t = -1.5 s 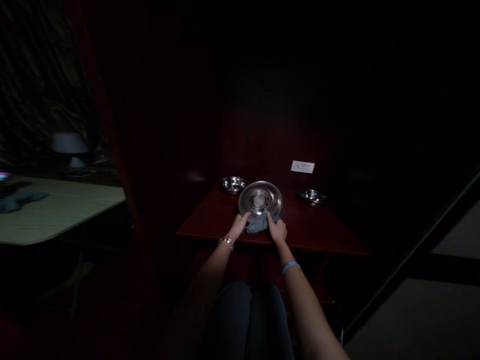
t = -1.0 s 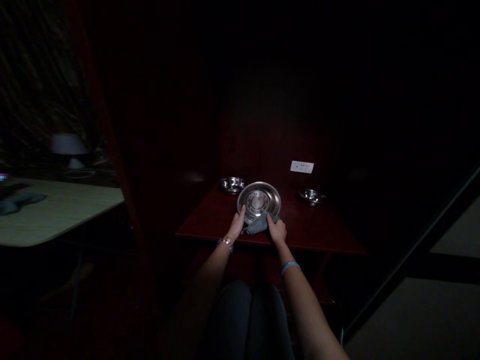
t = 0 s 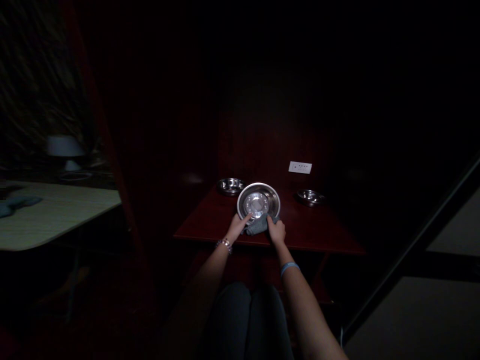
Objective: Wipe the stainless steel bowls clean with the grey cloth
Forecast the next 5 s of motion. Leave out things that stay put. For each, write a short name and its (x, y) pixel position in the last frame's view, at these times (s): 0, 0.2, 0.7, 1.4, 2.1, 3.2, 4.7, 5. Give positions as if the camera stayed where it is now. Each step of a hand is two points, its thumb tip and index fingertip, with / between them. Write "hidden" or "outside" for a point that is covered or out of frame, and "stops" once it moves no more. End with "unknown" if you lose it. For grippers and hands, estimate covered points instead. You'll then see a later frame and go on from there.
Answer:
left hand: (252, 214)/(251, 209) (252, 214)/(251, 210) (247, 210)/(248, 209) (245, 207)/(247, 208) (249, 210)/(248, 206) (257, 219)/(254, 209) (253, 218)/(251, 210) (248, 216)/(243, 205)

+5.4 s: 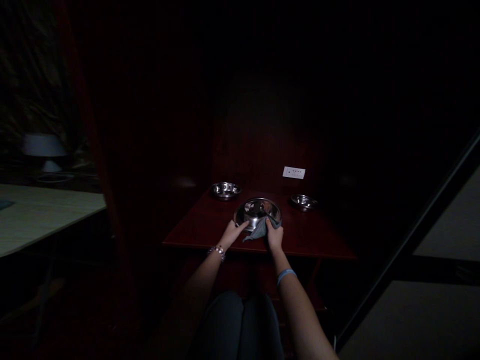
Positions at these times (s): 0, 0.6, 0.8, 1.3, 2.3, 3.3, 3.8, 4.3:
large stainless steel bowl: (258, 214) (257, 209) (257, 210) (255, 212) (255, 208) (252, 207) stops
grey cloth: (259, 230) (257, 232) (256, 232) (257, 234) (253, 234) (251, 231) (247, 233) (246, 233)
left hand: (248, 222)/(247, 215) (250, 225)/(248, 219) (245, 221)/(243, 214) (245, 218)/(245, 213) (249, 224)/(251, 223) (245, 223)/(248, 225) (240, 221)/(243, 224) (240, 221)/(243, 227)
right hand: (267, 219)/(267, 219) (264, 221)/(264, 223) (265, 221)/(264, 223) (264, 221)/(264, 223) (262, 222)/(261, 227) (260, 221)/(263, 225) (253, 225)/(261, 225) (254, 224)/(260, 224)

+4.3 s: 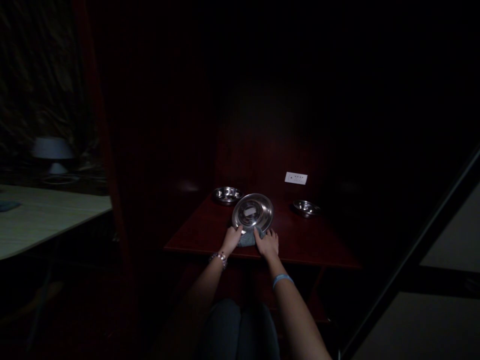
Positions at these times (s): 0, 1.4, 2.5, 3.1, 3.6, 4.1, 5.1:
left hand: (242, 226)/(245, 233) (247, 229)/(246, 222) stops

